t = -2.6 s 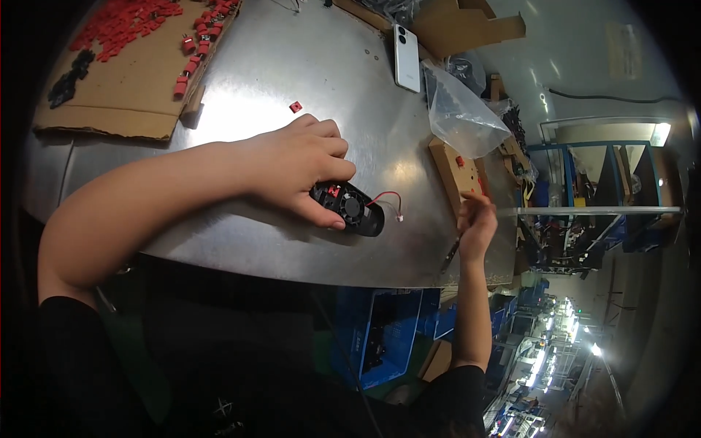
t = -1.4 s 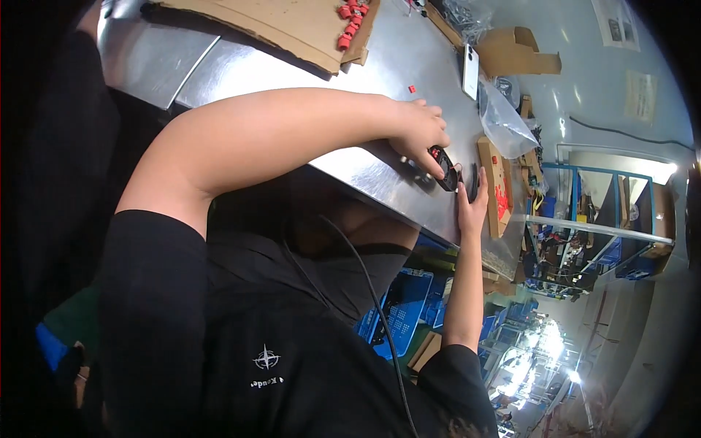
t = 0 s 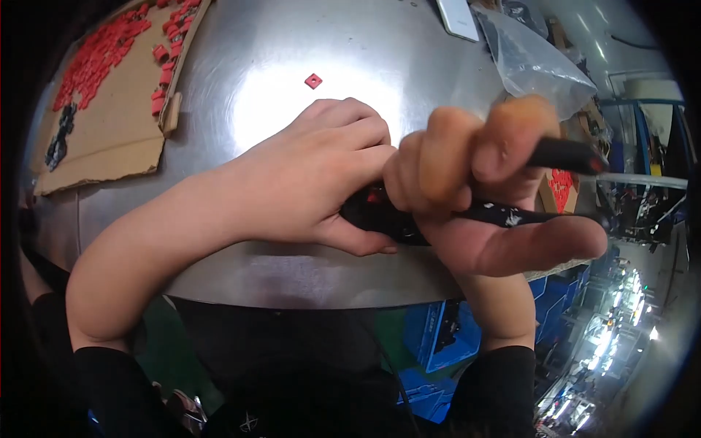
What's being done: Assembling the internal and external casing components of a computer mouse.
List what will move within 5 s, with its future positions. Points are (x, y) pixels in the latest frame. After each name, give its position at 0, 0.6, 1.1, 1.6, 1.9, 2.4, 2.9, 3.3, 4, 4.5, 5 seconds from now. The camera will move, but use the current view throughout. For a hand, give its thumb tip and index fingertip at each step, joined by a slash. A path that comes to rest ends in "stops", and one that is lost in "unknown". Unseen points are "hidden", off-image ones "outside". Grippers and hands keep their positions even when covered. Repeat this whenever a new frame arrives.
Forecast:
black oval mouse casing with red clip: (386, 216) (397, 210) (395, 204) (386, 209) (388, 213) (384, 212) (397, 204) (390, 209) (407, 204) stops
black-handled cutting pliers: (509, 186) (512, 175) (533, 193) (507, 191) (497, 169) (490, 180) (515, 180) (487, 175) (482, 189) (477, 177) (489, 160)
left hand: (379, 243)/(387, 178) (392, 242)/(401, 174) (387, 235)/(386, 170) (387, 236)/(388, 173) (390, 240)/(391, 171) (393, 240)/(386, 169) (385, 233)/(385, 170) (384, 230)/(387, 176) (396, 221)/(389, 174) (405, 226)/(391, 166) (401, 229)/(386, 158)
right hand: (615, 261)/(482, 141) (566, 160)/(465, 156) (628, 209)/(533, 163) (610, 192)/(469, 165) (591, 159)/(452, 158) (582, 170)/(476, 161) (620, 199)/(543, 129) (605, 171)/(472, 97) (598, 281)/(470, 129) (555, 134)/(466, 147) (499, 176)/(478, 147)

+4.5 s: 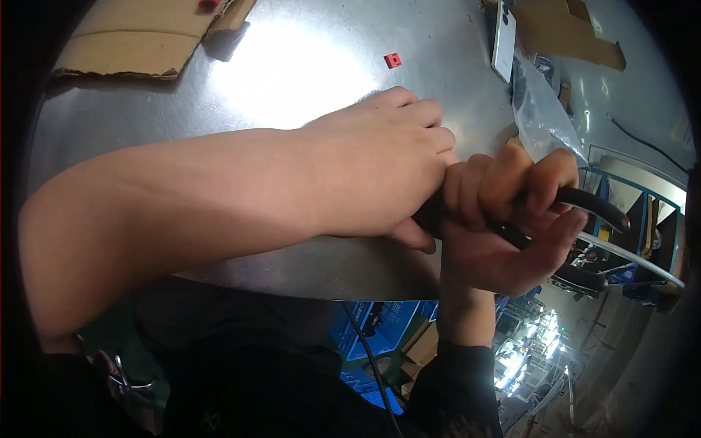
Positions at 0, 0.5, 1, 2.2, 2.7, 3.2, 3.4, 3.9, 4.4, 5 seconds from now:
black oval mouse casing with red clip: (429, 216) (434, 214) (437, 226) (416, 168) (457, 186) (462, 200) (456, 201) (460, 170) (458, 146) (448, 142)
black-handled cutting pliers: (531, 222) (540, 212) (562, 217) (487, 150) stops
left hand: (423, 232)/(422, 171) (420, 234)/(421, 163) (401, 245)/(421, 175) (379, 174)/(403, 122) (435, 167)/(454, 132) (445, 192)/(462, 143) (436, 193)/(461, 144) (442, 153)/(448, 116) (428, 97)/(449, 80) (402, 115)/(464, 66)
right hand: (604, 227)/(537, 200) (561, 233)/(539, 201) (558, 240)/(541, 207) (408, 212)/(436, 149) (423, 231)/(487, 154) (424, 255)/(485, 166) (420, 253)/(481, 168) (435, 226)/(470, 146) (448, 180)/(504, 128) (424, 171)/(478, 129)

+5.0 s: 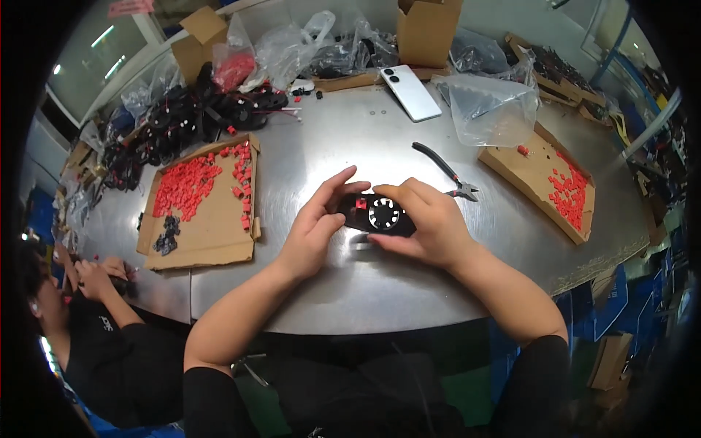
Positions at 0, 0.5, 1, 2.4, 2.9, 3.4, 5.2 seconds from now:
black oval mouse casing with red clip: (377, 214) (375, 215) (375, 219) (366, 276) (372, 287) (525, 169) (409, 201)
red cylindrical switch piece with metal end: hidden hidden hidden hidden hidden (353, 281) (355, 197)
left hand: (341, 222)/(354, 169) (345, 210)/(360, 183) (351, 223)/(362, 211) (368, 285)/(353, 278) (371, 298)/(369, 298) (363, 282)/(330, 284) (358, 208)/(354, 195)
right hand: (377, 238)/(380, 193) (378, 238)/(379, 192) (371, 251)/(382, 201) (356, 299)/(377, 256) (359, 312)/(375, 259) (434, 223)/(460, 175) (405, 217)/(412, 181)

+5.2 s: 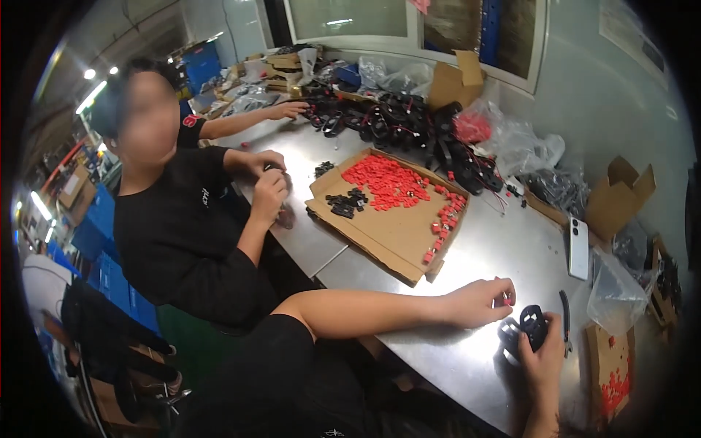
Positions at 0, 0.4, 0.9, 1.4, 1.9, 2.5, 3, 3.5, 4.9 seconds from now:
black oval mouse casing with red clip: (533, 327) (570, 329) hidden hidden hidden hidden hidden hidden hidden
red cylindrical switch piece with metal end: (510, 300) hidden hidden hidden (509, 291) (499, 285) (505, 301) (505, 280) (494, 284)
black oval mouse casing with red wire: hidden hidden hidden (465, 146) (582, 242) (537, 286) (527, 291) (527, 292) (520, 303)
left hand: (508, 309)/(509, 298) (515, 319)/(514, 309) (525, 327)/(531, 315) (526, 315)/(540, 304) (511, 304)/(508, 293) (500, 301)/(511, 261) (501, 309)/(513, 292) (502, 290)/(509, 272) (502, 286)/(492, 280)
right hand: (524, 336)/(545, 316) (565, 330)/(582, 300) (420, 140)/(434, 129) (469, 142)/(477, 148) (579, 275)/(573, 272) (546, 318)/(540, 322) (541, 324)/(534, 325) (540, 324)/(535, 312) (517, 341)/(533, 317)

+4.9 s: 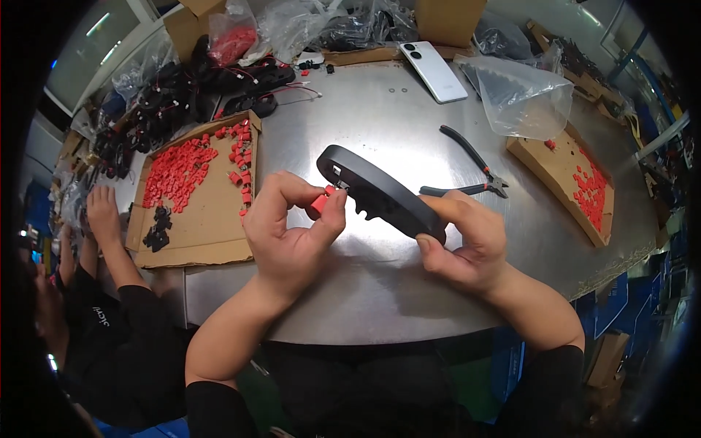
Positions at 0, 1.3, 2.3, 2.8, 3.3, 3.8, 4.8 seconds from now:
red cylindrical switch piece with metal end: (324, 200) (362, 232) (354, 209) (371, 237) (379, 225) (382, 219) (387, 232)
black oval mouse casing with red wire: (381, 195) (397, 256) (406, 229) (397, 238) (395, 241) (398, 236) (399, 246)
left hand: (338, 194)/(316, 199) (376, 244)/(374, 215) (369, 218)/(379, 193) (370, 237)/(361, 203) (370, 240)/(369, 210) (371, 229)/(368, 199) (372, 252)/(373, 219)
right hand: (417, 241)/(414, 202) (389, 282)/(395, 200) (388, 269)/(402, 193) (390, 268)/(396, 197) (388, 276)/(389, 199) (389, 273)/(390, 193) (391, 283)/(387, 204)

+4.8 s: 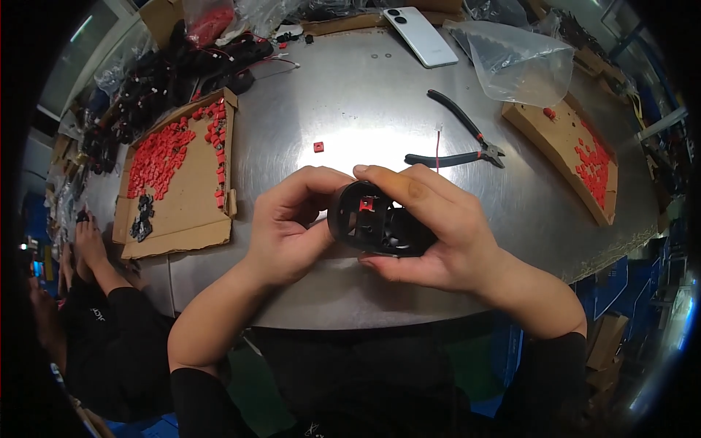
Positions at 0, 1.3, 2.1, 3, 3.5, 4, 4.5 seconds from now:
red cylindrical switch piece with metal end: (367, 205) (381, 176) (375, 184) (375, 195) (385, 201) (390, 205) (394, 206)
black oval mouse casing with red wire: (380, 220) (447, 180) (412, 187) (389, 208) (397, 212) (402, 216) (404, 217)
left hand: (350, 227)/(350, 190) (347, 193)/(390, 179) (363, 201)/(379, 185) (345, 219)/(369, 175) (365, 229)/(387, 163) (361, 217)/(386, 179) (369, 243)/(383, 188)
right hand: (374, 262)/(364, 172) (487, 144)/(402, 164) (406, 209)/(391, 158) (387, 234)/(379, 176) (404, 242)/(392, 177) (406, 251)/(399, 184) (411, 251)/(402, 184)

